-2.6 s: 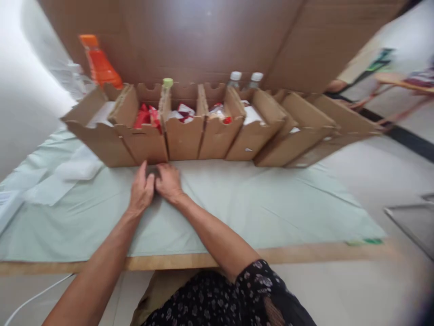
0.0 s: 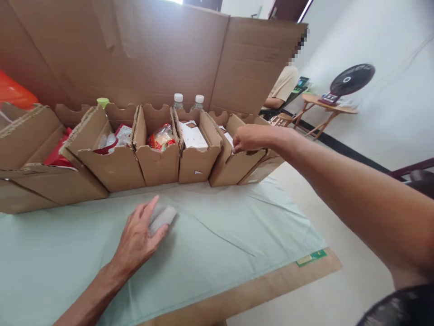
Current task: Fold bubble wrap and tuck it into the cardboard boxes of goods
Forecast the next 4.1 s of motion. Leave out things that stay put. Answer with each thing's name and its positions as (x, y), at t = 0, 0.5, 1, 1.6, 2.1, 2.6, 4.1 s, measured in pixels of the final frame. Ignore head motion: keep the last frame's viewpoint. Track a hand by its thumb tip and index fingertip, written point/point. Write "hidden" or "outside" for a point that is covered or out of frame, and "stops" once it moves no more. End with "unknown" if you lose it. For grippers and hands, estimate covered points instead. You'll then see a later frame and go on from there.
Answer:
bunch of bubble wrap pieces: (163, 219) (164, 218) (164, 215) (167, 236) (166, 244) (164, 235) (122, 262)
left hand: (160, 221)/(157, 198) (160, 226)/(160, 216) (157, 223)/(162, 217) (155, 246)/(169, 243) (157, 235)/(158, 203) (152, 232)/(154, 223) (108, 277)/(124, 247)
right hand: (240, 147)/(241, 150) (229, 162)/(226, 166) (235, 156)/(235, 154) (175, 191)/(168, 198) unknown

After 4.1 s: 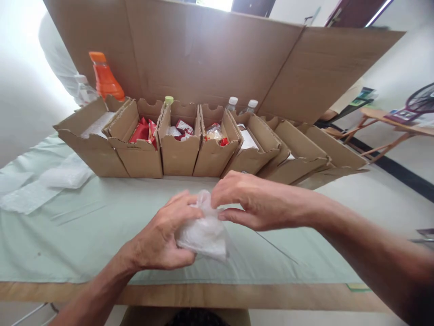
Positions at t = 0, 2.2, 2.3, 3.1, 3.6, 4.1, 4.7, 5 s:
bunch of bubble wrap pieces: (203, 231) (139, 231) (137, 228) (93, 222) (0, 273) outside (47, 191) (41, 184)
flat white bubble wrap piece: (99, 125) (99, 125) (99, 125) outside (38, 186) (53, 163) hidden hidden
left hand: (185, 241)/(199, 221) (132, 248)/(132, 220) (132, 245)/(131, 218) (91, 248)/(65, 222) outside outside (28, 180)/(31, 167) (33, 170)/(31, 146)
right hand: (215, 205)/(210, 207) (119, 174)/(120, 178) (114, 157)/(114, 162) outside (60, 193)/(60, 194) (74, 183)/(58, 170) (63, 207)/(67, 177) (52, 202)/(53, 180)

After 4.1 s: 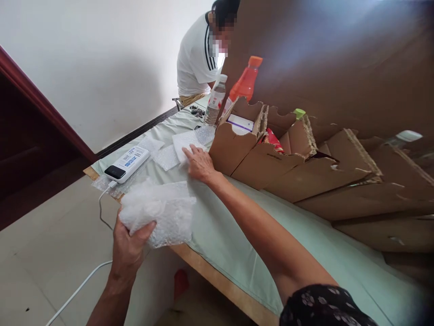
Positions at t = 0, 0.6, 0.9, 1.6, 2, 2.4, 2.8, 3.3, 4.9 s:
bunch of bubble wrap pieces: (158, 214) (184, 167) (178, 159) (172, 157) stops
left hand: (153, 216)/(138, 199) (185, 156)/(178, 143) (181, 147)/(180, 126) (178, 145)/(183, 140) (184, 138)/(183, 125) (253, 195)/(246, 178) (298, 275)/(298, 255) (300, 278)/(301, 257) (345, 254)/(349, 230)
right hand: (191, 166)/(184, 151) (188, 185)/(196, 160) (180, 175)/(183, 158) (168, 185)/(167, 169) (184, 201)/(183, 183) (280, 288)/(273, 275) outside outside outside

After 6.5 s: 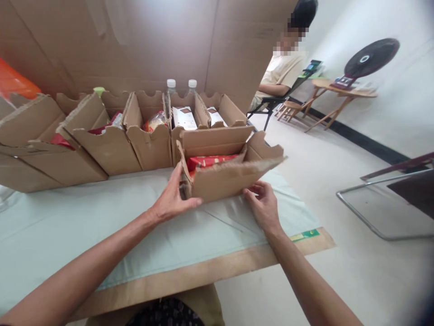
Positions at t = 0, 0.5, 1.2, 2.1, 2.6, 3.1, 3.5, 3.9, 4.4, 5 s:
cardboard box of red snack packets: (224, 168) (225, 163) (193, 161) (181, 160) stops
long bubble wrap sheet: hidden outside outside outside outside (28, 216) (102, 247) (146, 233) (166, 241) (154, 227)
left hand: (206, 201)/(191, 162) (192, 206)/(182, 179) (169, 207)/(153, 174) (80, 309)/(107, 273) (72, 292)/(77, 265) (12, 277)/(23, 246) (78, 241)/(89, 224) (104, 240)/(105, 226) (116, 254)/(121, 217) (134, 241)/(134, 220)
right hand: (243, 189)/(251, 184) (240, 191)/(244, 185) (211, 192)/(216, 188) unknown

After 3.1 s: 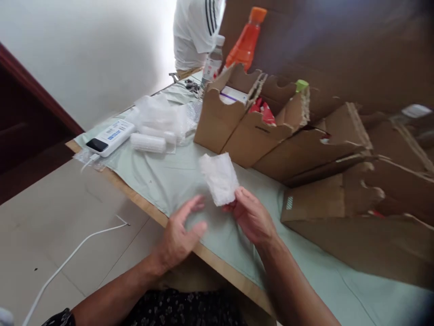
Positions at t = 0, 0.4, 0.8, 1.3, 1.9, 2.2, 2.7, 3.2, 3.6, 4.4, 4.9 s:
long bubble wrap sheet: (220, 178) (252, 246) (300, 274) (321, 304) (295, 266) (283, 257) (282, 259) (277, 258) (283, 261) (292, 270) (300, 288)
left hand: (207, 222)/(204, 196) (270, 243)/(247, 215) (287, 259)/(273, 236) (273, 271)/(272, 230) (281, 267)/(285, 245) (241, 237)/(242, 214) (267, 263)/(264, 231) (285, 293)/(282, 251) (291, 308)/(294, 267) (265, 247)/(256, 247) (267, 260)/(273, 259)
right hand: (234, 188)/(227, 198) (305, 311)/(290, 255) (353, 305)/(335, 294) outside (333, 313)/(322, 288) (320, 303)/(311, 280) (316, 297)/(323, 272) (279, 279)/(286, 251) (296, 307)/(304, 274) (359, 324)/(346, 317) outside/(369, 307)

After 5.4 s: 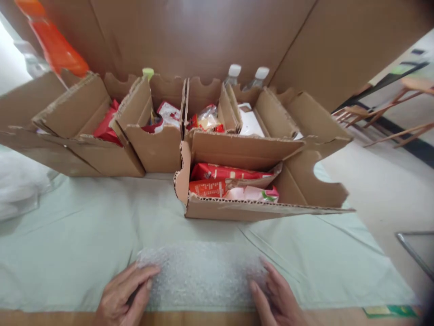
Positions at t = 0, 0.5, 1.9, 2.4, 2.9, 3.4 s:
long bubble wrap sheet: (202, 276) (187, 273) (175, 267) (168, 272) (171, 262) (171, 267)
left hand: (146, 280)/(158, 271) (146, 276)/(156, 267) (162, 289)/(160, 253) (170, 311)/(162, 279) (165, 292)/(165, 276) (158, 287)/(162, 274)
right hand: (253, 280)/(257, 262) (227, 281)/(234, 256) (201, 300)/(208, 273) (194, 308)/(180, 308) (186, 298)/(178, 293) (184, 286)/(179, 279)

